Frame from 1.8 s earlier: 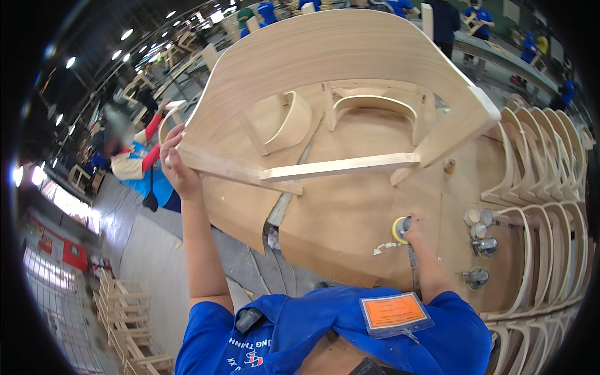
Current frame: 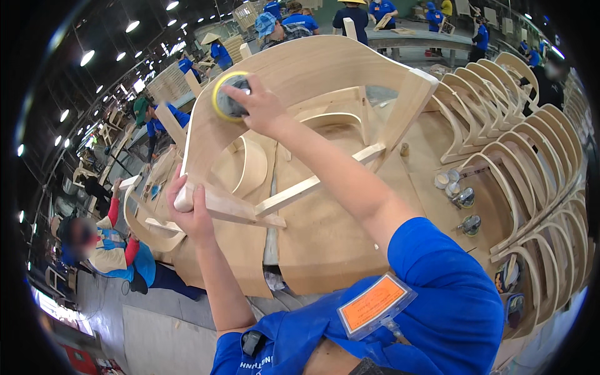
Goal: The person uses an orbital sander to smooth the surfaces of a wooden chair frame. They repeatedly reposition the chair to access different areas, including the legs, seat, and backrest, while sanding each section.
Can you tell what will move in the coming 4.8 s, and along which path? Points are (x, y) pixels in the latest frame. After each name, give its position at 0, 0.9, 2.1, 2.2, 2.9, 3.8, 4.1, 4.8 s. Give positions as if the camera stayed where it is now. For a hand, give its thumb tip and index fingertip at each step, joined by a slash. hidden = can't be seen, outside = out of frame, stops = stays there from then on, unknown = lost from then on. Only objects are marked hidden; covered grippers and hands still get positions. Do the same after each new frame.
wooden chair frame with curved backrest: (291, 73) (279, 81) (271, 81) (267, 85) (278, 118) (303, 186) (300, 196) (323, 210)
orbital sander with yellow pad: (233, 96) (306, 67) (325, 117) (329, 127) (376, 238) (322, 310) (317, 330) (331, 322)
left hand: (200, 187)/(184, 176) (194, 181)/(181, 171) (201, 182)/(188, 173) (203, 183)/(190, 175) (238, 253)/(220, 246) (272, 289)/(246, 281) (272, 288)/(248, 280) (273, 304)/(253, 296)
right hand: (249, 109)/(231, 84) (300, 89)/(301, 58) (332, 129)/(341, 98) (337, 138)/(348, 107) (390, 239)/(377, 217) (364, 297)/(333, 276) (364, 322)/(332, 300) (371, 323)/(346, 295)

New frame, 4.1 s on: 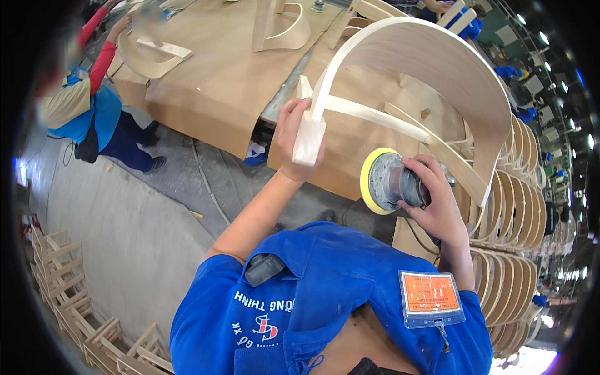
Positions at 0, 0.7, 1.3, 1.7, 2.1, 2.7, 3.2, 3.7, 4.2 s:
wooden chair frame with curved backrest: (445, 67) (437, 89) (441, 88) (418, 43) (409, 4) outside outside outside (445, 7)
orbital sander with yellow pad: (392, 182) (398, 184) (396, 196) (402, 198) (404, 160) (400, 150) stops
small white glue bottle: hidden hidden hidden hidden hidden hidden hidden (436, 164) (463, 102)
left hand: (319, 127)/(307, 102) (298, 149)/(287, 127) (321, 153)/(311, 129) (290, 113)/(269, 95) (280, 38)/(258, 33) outside outside outside (356, 73)/(339, 37)
right hand: (408, 203)/(405, 162) (409, 209)/(414, 166) (405, 216)/(408, 179) (401, 206)/(409, 184) (401, 162)/(406, 150) (430, 159)/(431, 162) (430, 167)/(429, 171) (436, 161)/(437, 163) (461, 108)/(464, 103)

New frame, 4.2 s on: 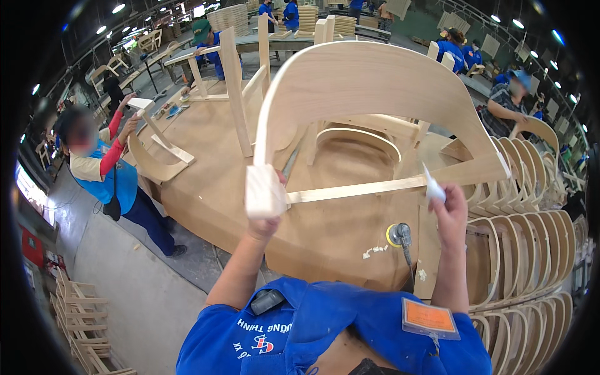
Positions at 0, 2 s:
wooden chair frame with curved backrest: (375, 82) (386, 118)
small white glue bottle: (434, 188) (365, 159)
left hand: (276, 221)/(271, 172) (318, 275)/(288, 226)
right hand: (432, 197)/(436, 188) (374, 171)/(369, 150)

